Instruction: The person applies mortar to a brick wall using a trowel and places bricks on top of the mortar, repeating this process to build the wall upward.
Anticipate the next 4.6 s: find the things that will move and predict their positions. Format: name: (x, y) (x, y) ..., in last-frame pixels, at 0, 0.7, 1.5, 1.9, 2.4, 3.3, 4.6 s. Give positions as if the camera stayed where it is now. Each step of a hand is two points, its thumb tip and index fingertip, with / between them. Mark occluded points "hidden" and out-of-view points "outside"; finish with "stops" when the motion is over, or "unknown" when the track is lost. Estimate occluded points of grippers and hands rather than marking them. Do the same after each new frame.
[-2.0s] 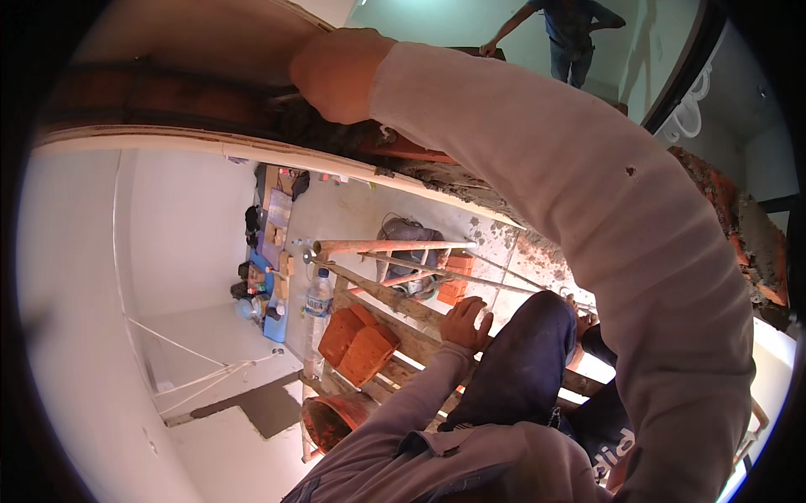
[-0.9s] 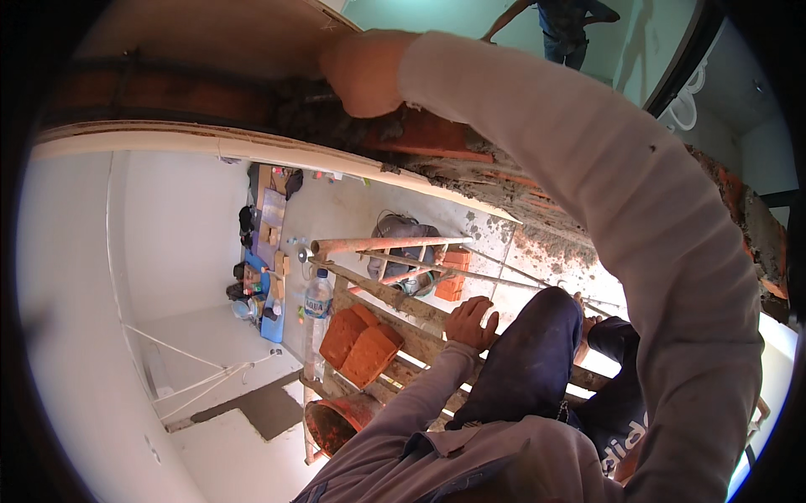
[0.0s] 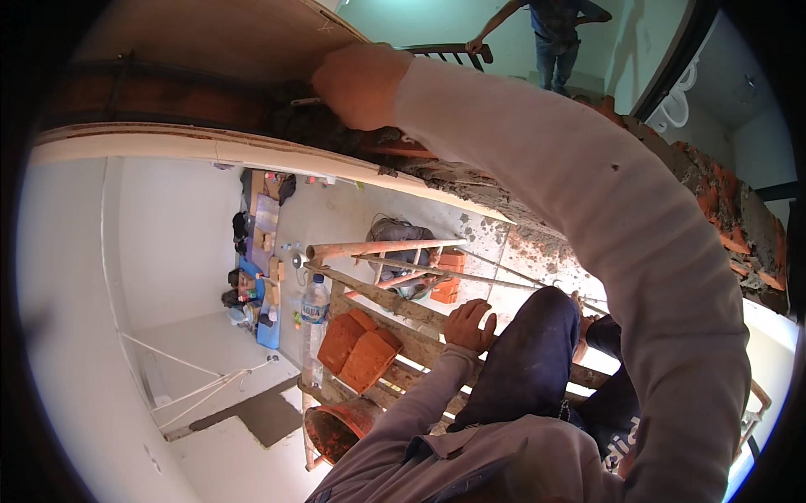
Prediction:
short metal rod: (306, 102) (316, 102) (316, 102) (298, 97) (273, 92) (320, 98) hidden
right hand: (348, 103)/(349, 102) (363, 100)/(357, 99) (378, 104)/(379, 103) (397, 94)/(398, 90) (344, 91)/(336, 86) (389, 100)/(385, 101) (375, 125)/(365, 122)

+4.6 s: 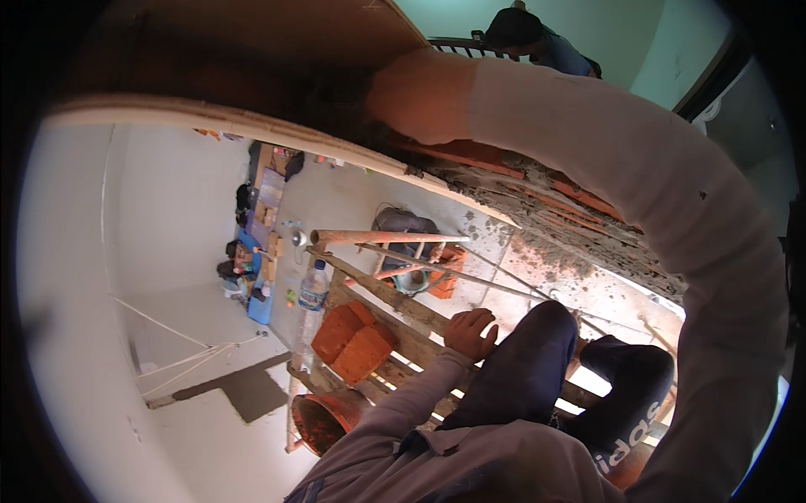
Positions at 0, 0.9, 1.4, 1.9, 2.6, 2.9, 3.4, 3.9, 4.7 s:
mortar bucket: (628, 465) (628, 465) (628, 465) (634, 460) (633, 467) (629, 476) (624, 483) (624, 492) (636, 472)
short metal rod: hidden (398, 123) hidden hidden hidden hidden hidden hidden (450, 126)
left hand: (495, 326)/(493, 318) (496, 322)/(493, 316) (587, 342)/(596, 316) (643, 479)/(639, 460) (661, 497)/(671, 480) outside/(663, 491) outside outside/(646, 500) (656, 454)/(650, 449)
right hand: (406, 118)/(394, 113) (462, 107)/(452, 108) outside outside outside outside outside outside outside

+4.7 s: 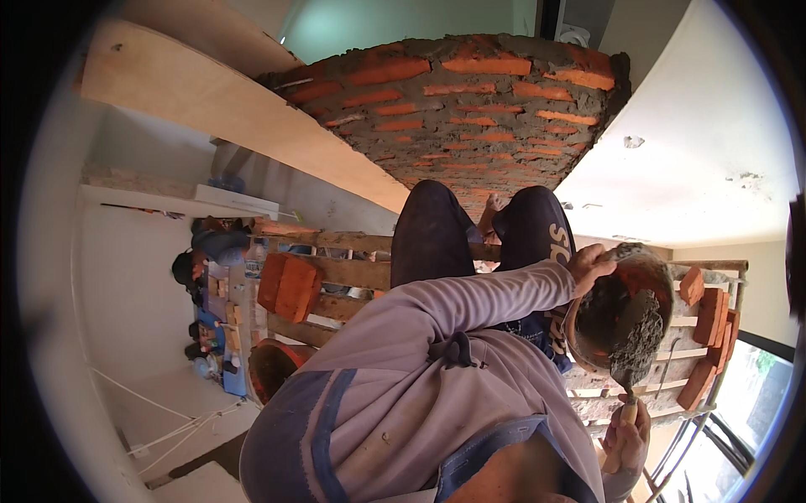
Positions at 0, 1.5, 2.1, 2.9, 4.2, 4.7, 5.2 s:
wooden-handled trowel: (633, 365) (299, 67) (273, 66) (316, 70) (645, 321) (626, 358) (624, 362)
mortar bucket: (620, 312) (617, 301) (617, 301) (617, 301) (631, 322) (623, 333) (615, 348)
left hand: (613, 264)/(603, 267) (437, 242)/(430, 220) (436, 239)/(430, 219) (438, 228)/(428, 206) (675, 300)/(664, 279) (667, 312)/(663, 291) (655, 345)/(655, 327)
right hand: (624, 421)/(624, 397) (319, 65)/(332, 59) (303, 54)/(312, 62) (325, 52)/(348, 57) (626, 363)/(641, 342) (617, 394)/(624, 383) (612, 400)/(612, 384)

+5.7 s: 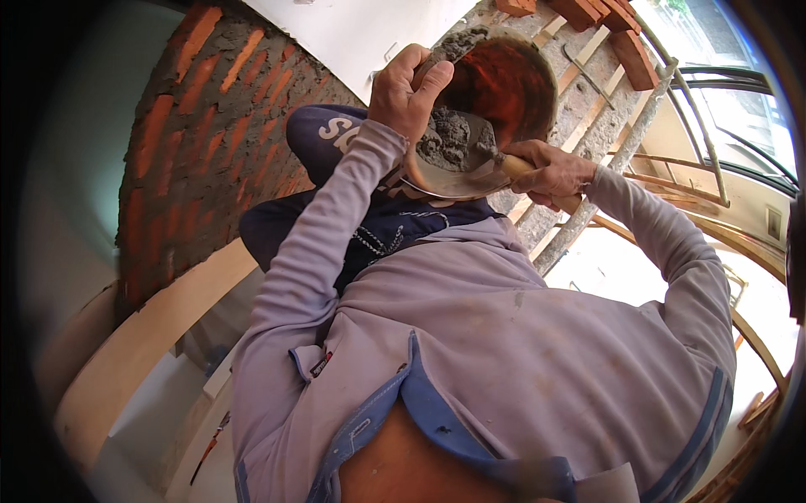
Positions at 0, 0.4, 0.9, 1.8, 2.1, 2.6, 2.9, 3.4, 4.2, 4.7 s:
wooden-handled trowel: (481, 150) (473, 151) (337, 78) (129, 278) (144, 268) (140, 262) (141, 253) (149, 265) (476, 55) (489, 117)
mortar bucket: (481, 116) (464, 103) (467, 108) (453, 104) (454, 122) (438, 23) (443, 25) (454, 109) (453, 79) (481, 92)
left hand: (454, 68)/(431, 79) (392, 83)/(392, 101) (407, 99)/(399, 105) (409, 106)/(392, 89) (418, 112)/(401, 93) (423, 121)/(409, 101) (426, 126)/(412, 106) (425, 108)/(410, 89) (423, 27)/(401, 41) (483, 44)/(459, 41)
right hand: (518, 190)/(503, 178) (525, 192)/(499, 179) (438, 87)/(400, 79) (156, 269)/(144, 264) (172, 263)/(165, 252) (167, 257)/(161, 246) (166, 256)/(164, 243) (179, 240)/(175, 244) (521, 102)/(510, 73) (545, 149)/(527, 121)

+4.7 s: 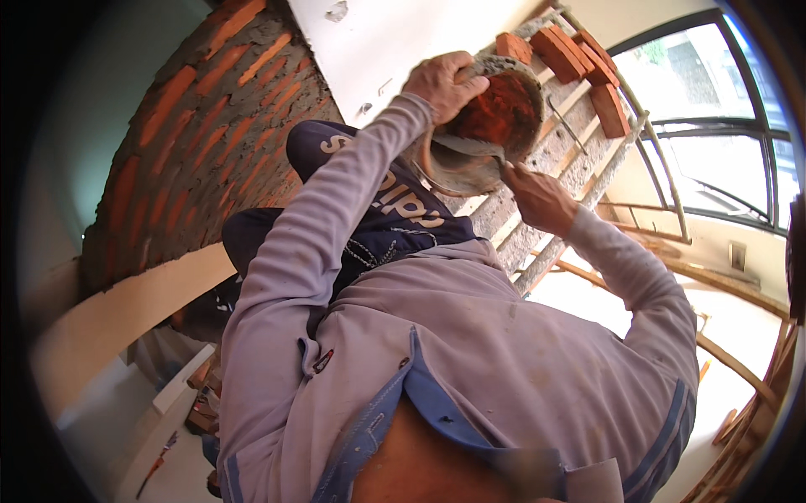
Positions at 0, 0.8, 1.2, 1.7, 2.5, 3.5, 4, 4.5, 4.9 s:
wooden-handled trowel: (481, 150) (369, 162) (85, 297) (64, 283) (234, 177) (151, 270) (227, 208) (241, 155) (469, 81)
mortar bucket: (479, 126) (309, 106) (159, 291) (193, 398) (237, 447) (198, 416) hidden hidden hidden
stack of red bricks: (245, 399) (245, 399) (245, 399) (245, 399) (245, 399) (245, 399) (256, 378) (291, 382) (294, 371)
left hand: (491, 82)/(469, 77) (317, 92)/(299, 105) (151, 351)/(157, 346) (225, 439)/(222, 434) (257, 480)/(253, 475) (230, 419)/(220, 415) (236, 376)/(245, 386) (263, 334)/(251, 340) (272, 341)/(261, 345)
right hand: (528, 182)/(515, 156) (434, 151)/(404, 152) (174, 212)/(168, 209) (133, 244)/(117, 238) (298, 174)/(299, 157) (215, 242)/(215, 227) (291, 210)/(296, 196) (314, 200)/(320, 181) (471, 134)/(483, 128)

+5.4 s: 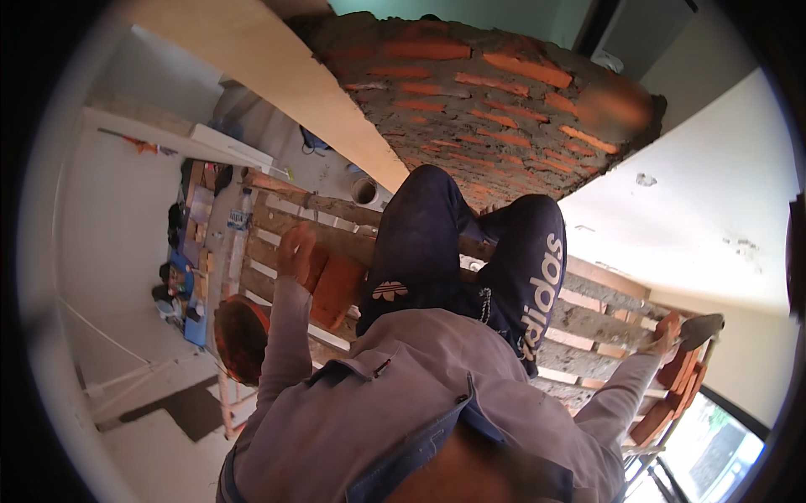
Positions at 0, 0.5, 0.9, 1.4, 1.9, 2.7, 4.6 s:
wooden-handled trowel: (694, 332) (664, 322) (622, 337) (617, 317) hidden hidden (593, 372)
half red brick: (665, 332) (630, 329) (582, 285) (488, 149) (348, 4) (286, 14) (294, 26)
stack of red bricks: (325, 282) (324, 272) (324, 263) stops
left hand: (316, 234)/(305, 226) (551, 236)/(557, 276) (547, 232)/(571, 265) (452, 143)/(494, 142) (369, 142)/(377, 127) (399, 208)/(402, 200) (297, 16)/(279, 16)
right hand: (672, 324)/(673, 324) (610, 342)/(624, 331) (592, 355)/(593, 364) (541, 255)/(568, 220) (378, 20)/(383, 13) (301, 32)/(293, 28) (556, 405)/(574, 393)

